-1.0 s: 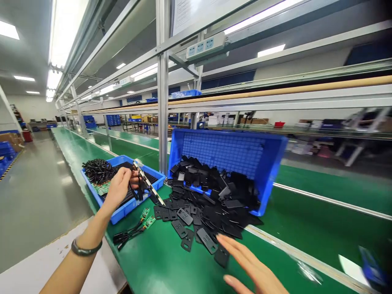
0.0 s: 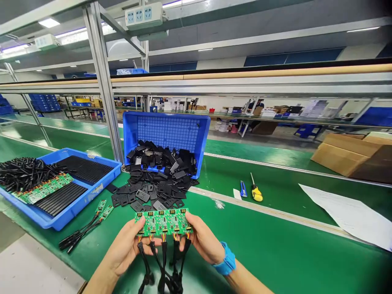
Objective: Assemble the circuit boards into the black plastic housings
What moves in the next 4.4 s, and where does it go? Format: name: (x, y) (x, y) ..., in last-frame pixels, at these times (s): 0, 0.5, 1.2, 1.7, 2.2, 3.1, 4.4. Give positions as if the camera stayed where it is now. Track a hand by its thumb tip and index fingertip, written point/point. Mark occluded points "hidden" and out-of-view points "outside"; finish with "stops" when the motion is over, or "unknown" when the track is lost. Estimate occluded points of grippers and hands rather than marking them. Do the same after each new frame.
green circuit board panel with cables: (163, 223) (160, 224) (158, 222) (157, 222) (111, 213) (109, 209) (107, 208)
left hand: (148, 218)/(151, 222) (152, 221)/(155, 221) (156, 227)/(156, 233) (157, 225)/(153, 227) (120, 216)/(117, 213) (109, 214)/(109, 212) (157, 177)/(158, 173)
right hand: (182, 212)/(171, 226) (172, 214)/(164, 219) (161, 217)/(163, 220) (158, 222)/(160, 221) (132, 212)/(134, 210) (109, 210)/(108, 219) (196, 238)/(186, 232)

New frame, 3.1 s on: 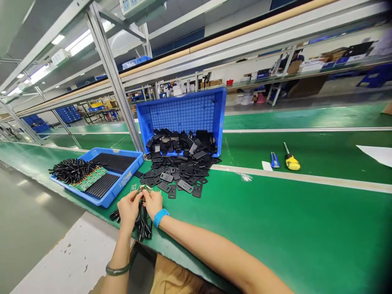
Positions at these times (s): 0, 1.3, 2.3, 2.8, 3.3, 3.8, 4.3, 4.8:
green circuit board with cable: hidden (212, 200) (213, 191) (210, 193) (209, 192) (216, 199) stops
black plastic housing base: hidden hidden (210, 188) (209, 192) (208, 191) (214, 199) stops
left hand: (141, 193)/(141, 192) (177, 160)/(177, 156) (214, 188)/(216, 184) (211, 186)/(209, 185) (210, 185)/(208, 185) (223, 201)/(226, 203) (221, 203)/(225, 206) (220, 200)/(222, 201)
right hand: (141, 190)/(141, 197) (222, 206)/(212, 202) (227, 202)/(211, 193) (218, 201)/(222, 209) (216, 198)/(220, 211) (223, 198)/(218, 196) (222, 198)/(218, 199) (225, 195)/(225, 200)

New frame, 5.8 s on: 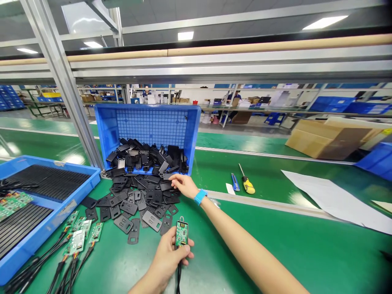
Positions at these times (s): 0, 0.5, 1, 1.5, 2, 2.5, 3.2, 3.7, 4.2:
black plastic housing base: (182, 234) (181, 232) (180, 229) (182, 230) (190, 245) (191, 245) (248, 239) stops
black plastic housing cover: hidden hidden hidden (196, 232) (192, 243) (192, 242) (248, 238) stops
green circuit board with cable: (85, 229) (85, 229) (85, 229) (85, 229) (85, 229) (85, 229) (85, 229) (85, 231) (115, 207)
left hand: (193, 246)/(187, 233) (192, 241)/(185, 228) (193, 243)/(186, 230) (197, 251)/(190, 233) (209, 269)/(202, 247) (206, 258)/(203, 243) (72, 277)/(70, 266) (65, 270)/(66, 264) (105, 244)/(101, 236)
right hand: (174, 181)/(169, 181) (180, 193)/(178, 193) (174, 203)/(173, 199) (204, 224)/(203, 216) (199, 236)/(201, 230) (199, 229)/(194, 238) (212, 243)/(209, 227) (196, 265)/(186, 254) (185, 285)/(174, 271)

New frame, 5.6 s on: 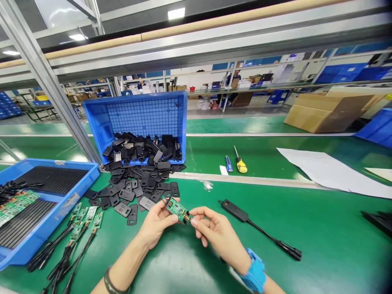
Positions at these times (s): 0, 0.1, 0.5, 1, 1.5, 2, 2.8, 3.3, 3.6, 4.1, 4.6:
green circuit board with cable: (178, 210) (179, 210) (175, 214) (174, 214) (174, 216) (176, 222) (181, 226) (180, 225) (180, 224) (179, 224) (175, 222)
green circuit board with cable: (178, 210) (179, 210) (175, 214) (174, 215) (174, 217) (176, 222) (181, 226) (181, 225) (180, 225) (180, 224) (176, 222)
black plastic housing base: (175, 209) (175, 209) (174, 214) (173, 213) (173, 216) (176, 223) (179, 226) (178, 225) (178, 225) (178, 224) (175, 223)
left hand: (179, 217)/(178, 199) (179, 216)/(178, 199) (176, 206)/(176, 205) (176, 208)/(175, 206) (176, 210)/(176, 207) (182, 217)/(183, 215) (186, 228)/(187, 232) (185, 229)/(186, 233) (186, 227)/(188, 230) (186, 227)/(188, 230) (183, 216)/(182, 215)
right hand: (190, 219)/(189, 217) (190, 219)/(192, 218) (183, 223)/(189, 222) (180, 225)/(187, 236) (179, 229)/(184, 240) (183, 221)/(185, 227) (185, 223)/(183, 224) (186, 224)/(183, 224) (186, 224)/(181, 222) (186, 223)/(182, 224) (200, 186)/(203, 192)

